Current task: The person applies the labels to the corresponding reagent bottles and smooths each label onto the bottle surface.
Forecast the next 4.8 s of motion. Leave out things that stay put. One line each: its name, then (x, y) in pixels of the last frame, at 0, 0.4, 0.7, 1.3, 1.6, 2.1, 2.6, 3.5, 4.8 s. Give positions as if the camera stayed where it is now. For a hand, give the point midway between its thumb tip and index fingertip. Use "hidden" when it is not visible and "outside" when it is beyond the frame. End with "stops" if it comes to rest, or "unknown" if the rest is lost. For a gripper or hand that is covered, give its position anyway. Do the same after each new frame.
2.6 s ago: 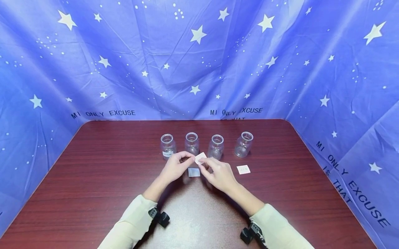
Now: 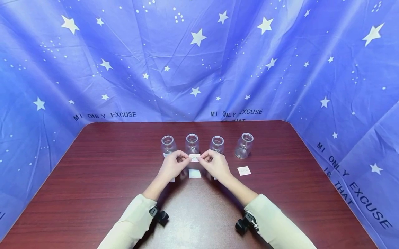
left hand: (192, 160) (190, 159) (190, 158) (190, 157) (190, 157) (190, 156) (190, 156) (188, 152) (189, 150)
right hand: (203, 160) (201, 158) (201, 157) (200, 156) (200, 156) (200, 155) (200, 155) (200, 150) (202, 147)

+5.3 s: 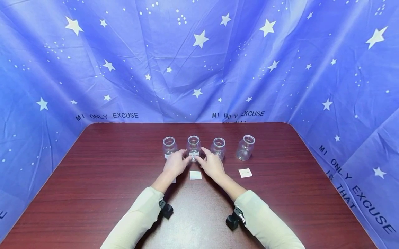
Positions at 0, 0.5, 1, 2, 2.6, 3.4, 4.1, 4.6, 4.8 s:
left hand: (191, 154) (191, 153) (190, 151) (203, 164) (216, 175) (218, 179) (218, 179) (216, 175) (216, 173)
right hand: (200, 153) (202, 151) (202, 150) (207, 159) (219, 171) (227, 178) (226, 179) (225, 177) (225, 174)

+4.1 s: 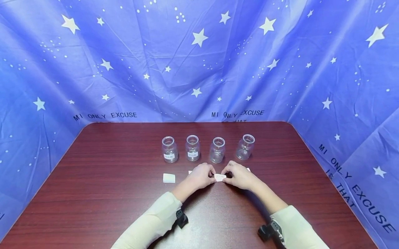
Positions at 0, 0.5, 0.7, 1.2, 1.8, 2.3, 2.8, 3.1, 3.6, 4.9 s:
white sticker label with red border: (220, 178) (219, 173) (219, 171) (219, 168) (218, 167) (217, 169) (216, 168) (216, 168) (215, 168) (220, 167)
left hand: (218, 179) (216, 175) (216, 173) (216, 172) (214, 171) (219, 171) stops
right hand: (226, 179) (225, 177) (225, 174) (224, 170) (223, 168) (221, 171) (221, 170) (220, 171) (219, 171) (230, 166)

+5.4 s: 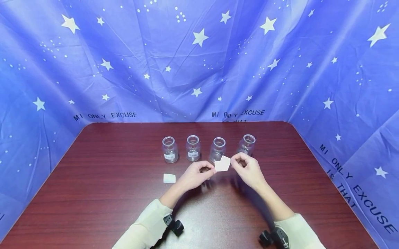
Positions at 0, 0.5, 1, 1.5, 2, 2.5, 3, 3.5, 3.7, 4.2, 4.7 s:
white sticker label with red border: (225, 163) (232, 157) (233, 157) (232, 158) (232, 158) (230, 159) (225, 162) (220, 165) (218, 165) stops
white label backing paper: (219, 167) (221, 168) (226, 171) (224, 176) (225, 179) stops
left hand: (218, 173) (219, 173) (226, 177) (221, 183) (221, 184) (219, 178) (218, 168) (219, 167) (218, 165) (216, 164) (213, 163)
right hand: (235, 162) (243, 158) (243, 157) (243, 158) (242, 158) (240, 159) (235, 161) (229, 164) (226, 167) (222, 171) (220, 172)

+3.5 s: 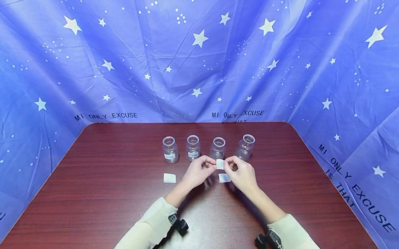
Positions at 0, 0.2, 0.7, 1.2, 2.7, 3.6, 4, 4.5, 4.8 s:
white sticker label with red border: (220, 165) (218, 165) (216, 165) (216, 164) (220, 161) (219, 158) stops
left hand: (219, 166) (218, 165) (216, 164) (213, 163) (217, 162) (216, 160) stops
right hand: (229, 164) (226, 166) (222, 171) (219, 172) (229, 163) (228, 159) stops

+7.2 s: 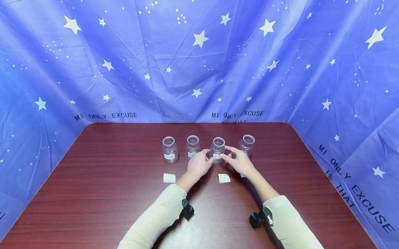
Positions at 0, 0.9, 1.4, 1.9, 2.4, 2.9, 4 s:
left hand: (215, 155) (215, 154) (215, 154) (215, 154) (215, 157) (232, 169) (243, 174)
right hand: (225, 151) (227, 151) (226, 153) (226, 152) (231, 156) (244, 165) (252, 173)

